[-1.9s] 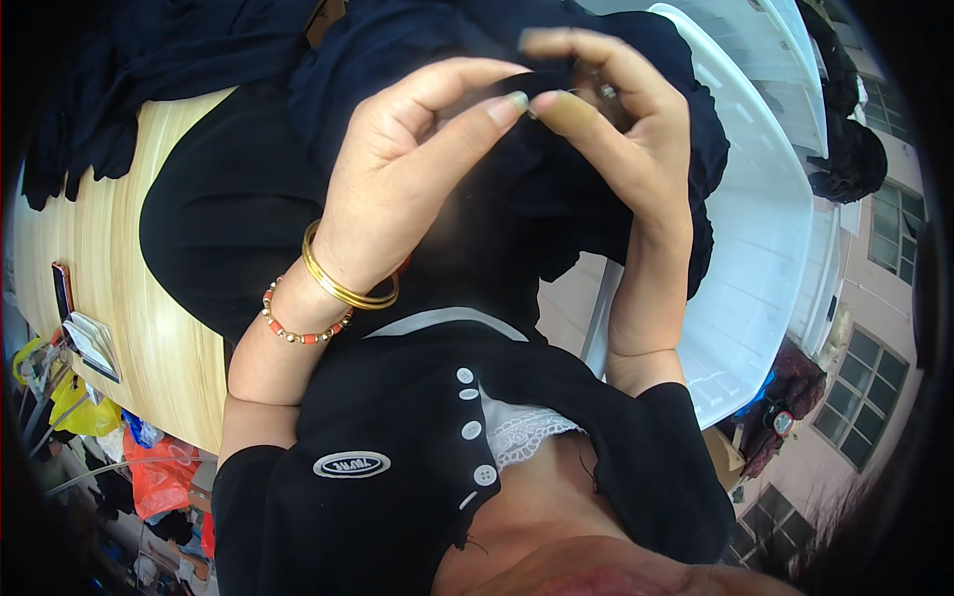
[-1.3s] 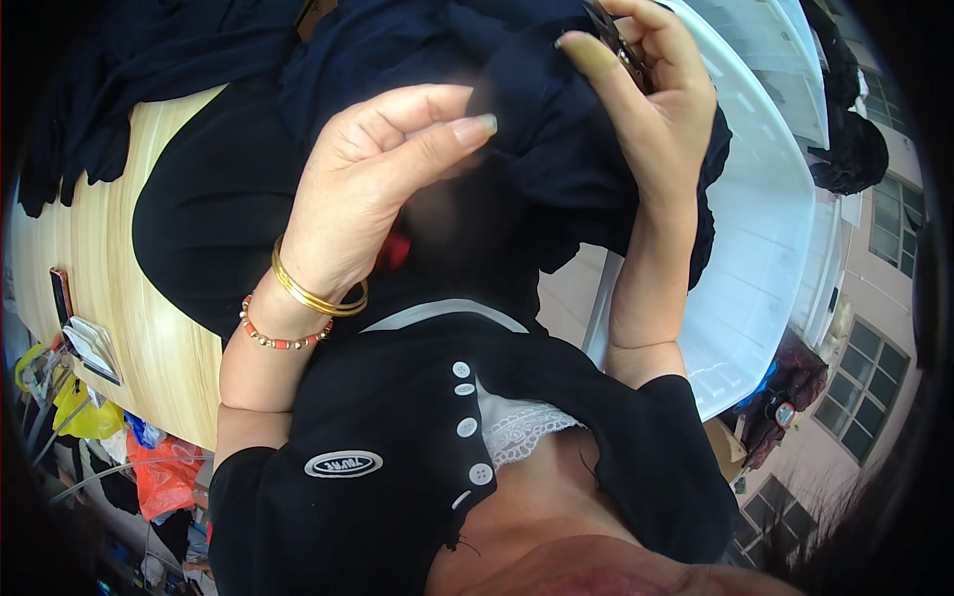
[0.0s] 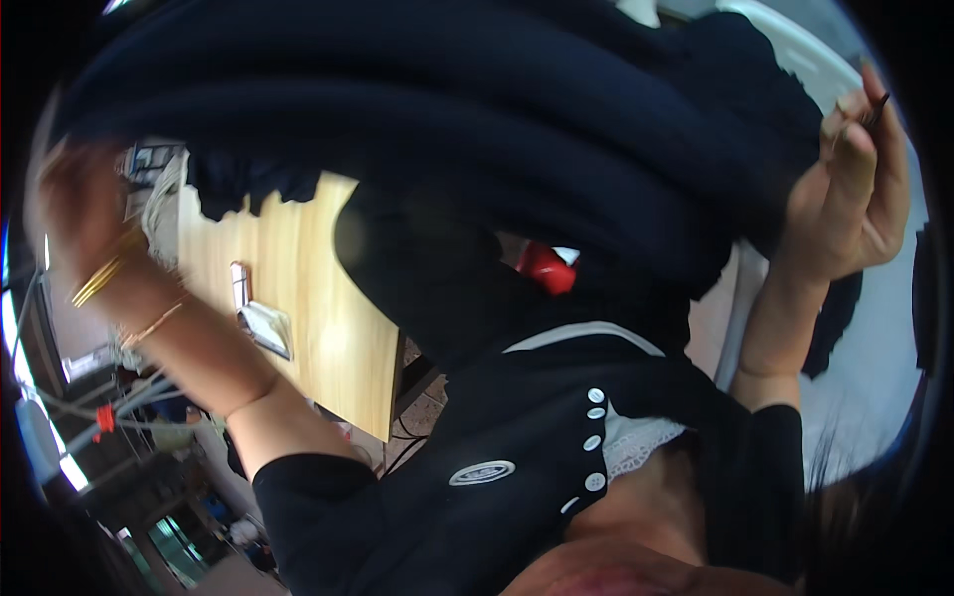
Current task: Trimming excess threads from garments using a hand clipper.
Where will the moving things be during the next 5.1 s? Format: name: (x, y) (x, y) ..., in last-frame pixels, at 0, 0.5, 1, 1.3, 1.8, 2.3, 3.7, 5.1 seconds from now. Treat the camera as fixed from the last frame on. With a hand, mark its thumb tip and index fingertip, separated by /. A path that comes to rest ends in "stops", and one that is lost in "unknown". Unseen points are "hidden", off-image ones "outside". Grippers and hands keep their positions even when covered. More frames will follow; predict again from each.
metal thread clipper: (873, 116) (789, 84) (731, 73) (706, 71) (764, 183) (687, 240) (689, 88) (693, 99)
navy garment: (432, 112) (270, 162) (344, 116) stops
navy garment: hidden (634, 137) (634, 137) (637, 146) (631, 140) (628, 142) (627, 128) (628, 157)

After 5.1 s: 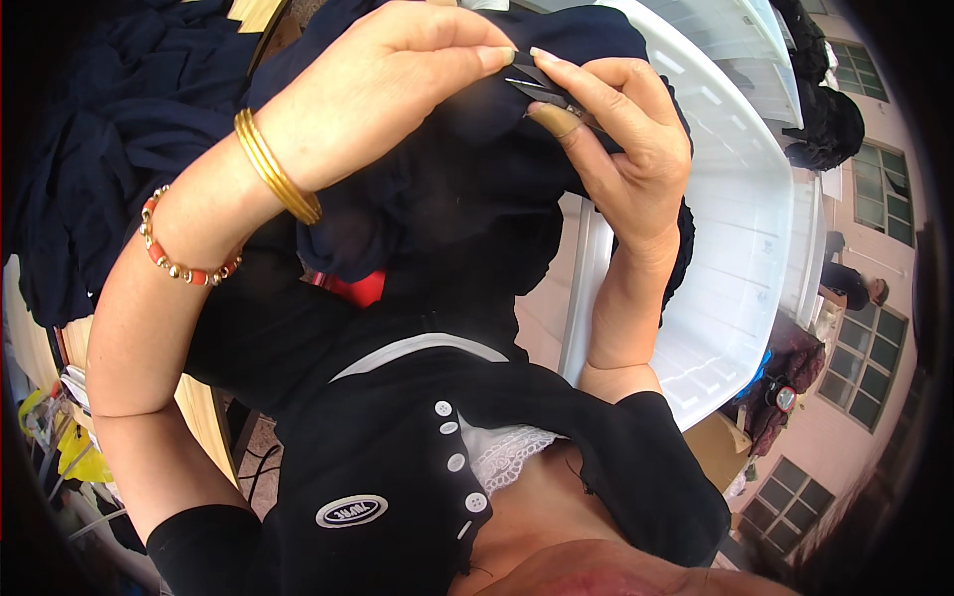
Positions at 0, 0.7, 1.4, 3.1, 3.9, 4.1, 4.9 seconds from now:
metal thread clipper: (555, 95) (673, 100) (553, 100) (687, 120) (684, 90) (683, 82) (686, 183)
navy garment: (455, 156) (473, 155) (451, 154) (84, 189) stops
navy garment: hidden hidden hidden (498, 120) (453, 126) (467, 117) (530, 88)
left hand: (489, 59)/(502, 56) (480, 84)/(497, 69) (483, 80)/(505, 71) (227, 31)/outside outside outside unknown
right hand: (540, 113)/(546, 61) (626, 95)/(624, 86) (536, 112)/(539, 69) (647, 68)/(672, 46) (628, 74)/(651, 39) (664, 80)/(691, 42) (652, 171)/(648, 176)

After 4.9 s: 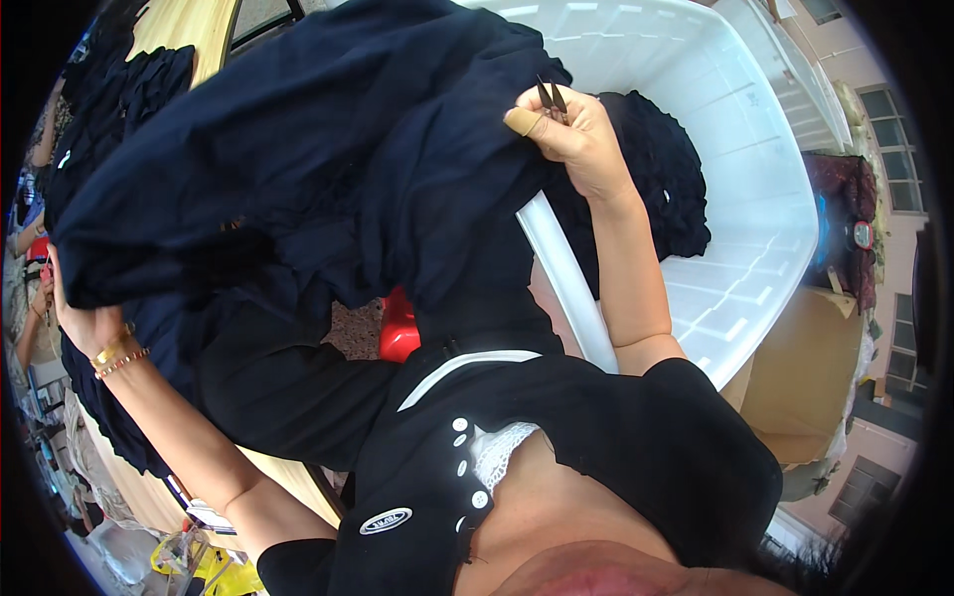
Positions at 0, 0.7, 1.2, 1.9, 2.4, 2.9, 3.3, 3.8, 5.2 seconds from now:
metal thread clipper: (555, 104) (390, 273) (510, 112) (485, 181) (483, 142) (398, 103) (393, 108) (393, 110) (376, 164)
navy garment: (343, 156) (412, 151) (405, 179) (391, 200) (380, 182) (369, 172) (367, 169) (365, 174) (355, 227)
left hand: (60, 273)/(62, 235) (373, 137)/(373, 139) (411, 111)/(363, 85) (378, 178)/(360, 153) (365, 143)/(367, 134) (347, 143)/(349, 126) (340, 137)/(347, 122) (347, 138)/(358, 121) (355, 201)/(359, 177)
right hand: (516, 120)/(520, 126) (395, 287)/(394, 268) (471, 126)/(469, 120) (467, 193)/(463, 176) (474, 171)/(454, 123) (395, 123)/(387, 94) (396, 125)/(381, 97) (393, 124)/(379, 98) (386, 177)/(359, 156)

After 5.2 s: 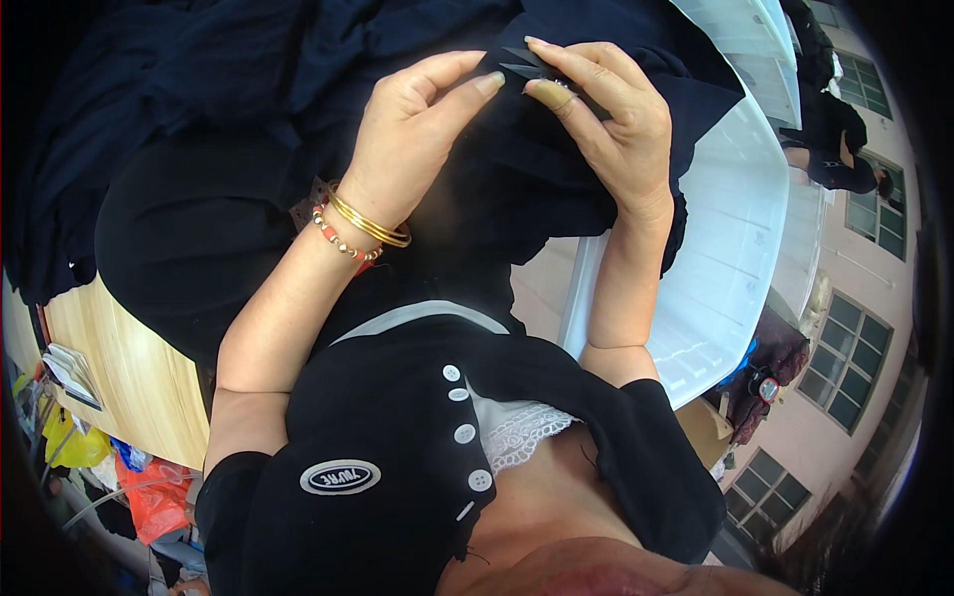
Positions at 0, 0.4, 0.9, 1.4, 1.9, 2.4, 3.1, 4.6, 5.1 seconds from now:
metal thread clipper: (543, 70) (549, 68) (551, 71) (538, 163) (542, 153) (556, 148) (535, 161) (651, 180) (711, 188)
navy garment: (484, 112) (487, 114) (487, 115) (486, 130) (498, 133) (492, 127) (496, 143) (531, 146) (459, 104)
left hand: (496, 84)/(508, 64) (499, 96)/(508, 66) (496, 143)/(486, 151) (457, 130)/(473, 123) (458, 120)/(471, 105) (493, 162)/(470, 169) (479, 168)/(493, 164) (474, 83)/(492, 91) unknown
right hand: (535, 89)/(538, 49) (545, 79)/(548, 53) (547, 89)/(567, 19) (531, 182)/(531, 144) (528, 169)/(538, 132) (541, 161)/(547, 128) (529, 177)/(530, 140) (612, 186)/(655, 154) (694, 184)/(728, 166)

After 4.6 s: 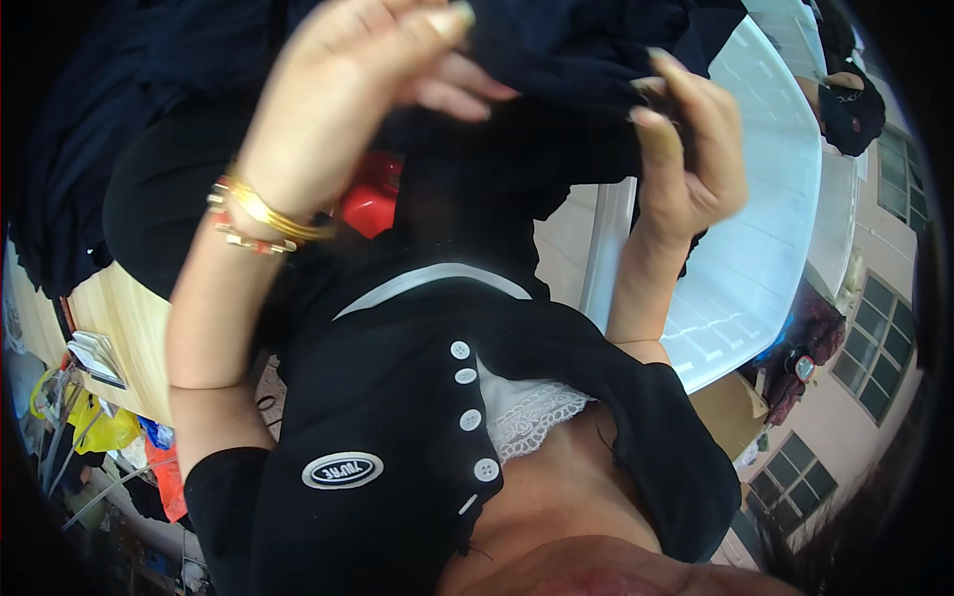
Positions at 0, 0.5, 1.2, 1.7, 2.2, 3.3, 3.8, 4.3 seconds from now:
metal thread clipper: (659, 98) (731, 113) (695, 76) (572, 33) (529, 1) (478, 20) outside outside
navy garment: (514, 67) (447, 46) (401, 36) outside outside (300, 14) (260, 14) outside
right hand: (616, 108)/(659, 70) (711, 108)/(747, 90) (659, 70)/(694, 51) (533, 41)/outside (502, 2)/outside (464, 37)/(483, 18) (472, 0)/outside outside

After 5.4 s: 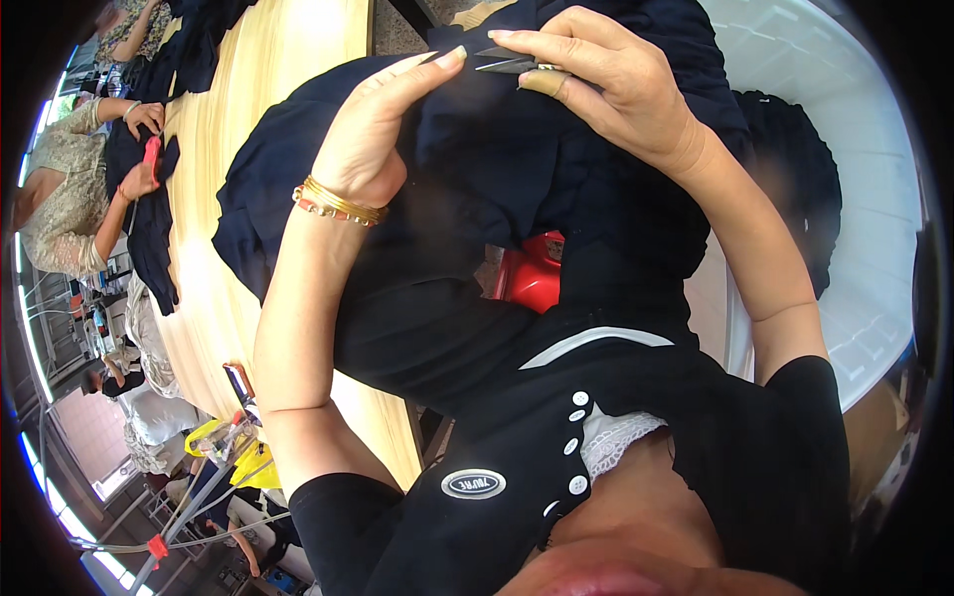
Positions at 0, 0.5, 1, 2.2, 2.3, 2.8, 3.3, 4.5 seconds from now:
metal thread clipper: (525, 63) (517, 62) (540, 2) (581, 8) (577, 14) (481, 87) (478, 96) (462, 94)
navy garment: (484, 142) (479, 145) (447, 140) (464, 136) (462, 146) (439, 165) (447, 165) (423, 166)
left hand: (446, 63)/(464, 59) (448, 66)/(462, 63) (419, 71)/(438, 56) (439, 78)/(454, 59) (441, 97)/(454, 80) (414, 82)/(437, 78) (429, 81)/(449, 74) (384, 94)/(408, 84)
right hand: (525, 71)/(506, 34) (535, 73)/(500, 43) (514, 37)/(526, 38) (552, 32)/(556, 34) (545, 46)/(548, 41) (485, 105)/(456, 62) (485, 98)/(468, 74) (469, 113)/(441, 80)

